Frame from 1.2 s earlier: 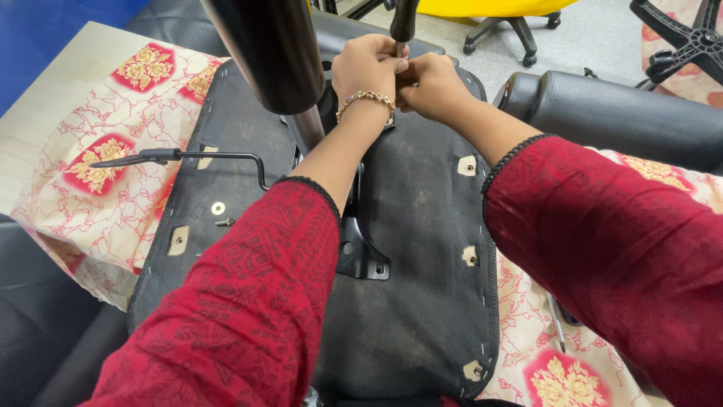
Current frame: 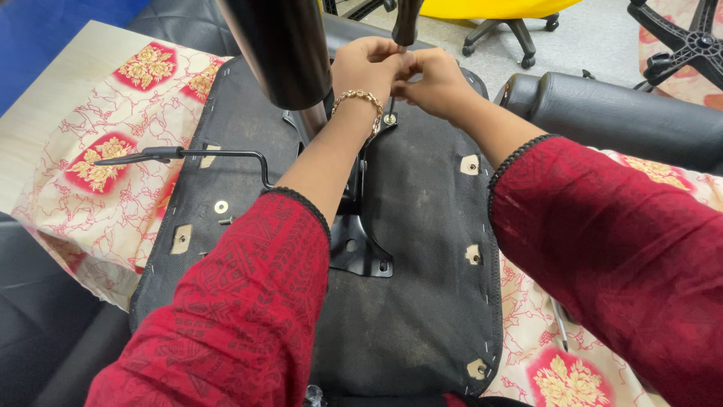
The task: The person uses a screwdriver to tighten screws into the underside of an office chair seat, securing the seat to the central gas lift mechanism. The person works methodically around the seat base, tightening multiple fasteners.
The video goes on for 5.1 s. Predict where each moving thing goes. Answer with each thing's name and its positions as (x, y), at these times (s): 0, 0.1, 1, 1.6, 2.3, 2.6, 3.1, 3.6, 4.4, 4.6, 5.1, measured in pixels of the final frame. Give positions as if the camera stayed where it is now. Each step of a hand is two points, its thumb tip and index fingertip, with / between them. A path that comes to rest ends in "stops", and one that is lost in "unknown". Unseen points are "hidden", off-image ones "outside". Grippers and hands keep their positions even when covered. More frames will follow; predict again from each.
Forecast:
black-handled screwdriver: (403, 33) (398, 31) (402, 31) (419, 32) (410, 36) (392, 27) (396, 32) (400, 35) (408, 41) (399, 40) (403, 44)
left hand: (408, 57)/(399, 51) (404, 56)/(400, 50) (412, 53)/(395, 57) (415, 69)/(410, 40) (415, 58)/(402, 50) (395, 42)/(394, 13) (410, 49)/(404, 31) (404, 60)/(399, 58) (411, 68)/(397, 69) (404, 66)/(397, 53) (417, 69)/(394, 73)
right hand: (391, 88)/(395, 81) (390, 85)/(394, 81) (390, 86)/(392, 76) (404, 80)/(395, 72) (395, 88)/(397, 81) (392, 80)/(391, 72) (388, 81)/(389, 64) (397, 81)/(392, 65) (397, 89)/(401, 77) (395, 82)/(395, 79) (390, 89)/(393, 86)

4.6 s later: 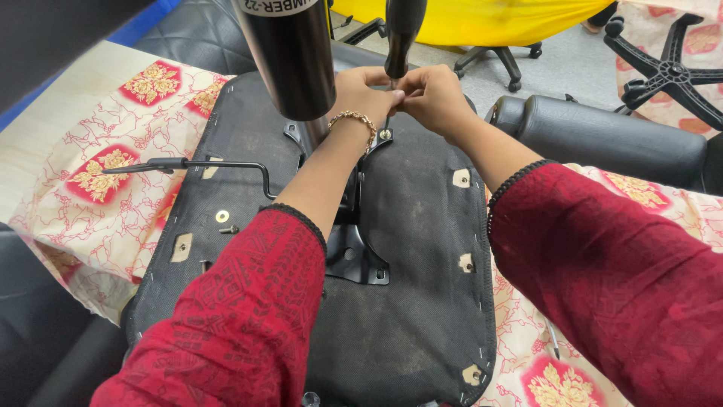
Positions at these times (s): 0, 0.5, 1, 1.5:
left hand: (401, 88)/(394, 76) (413, 90)/(391, 94) (402, 89)/(395, 85) (402, 90)/(399, 75)

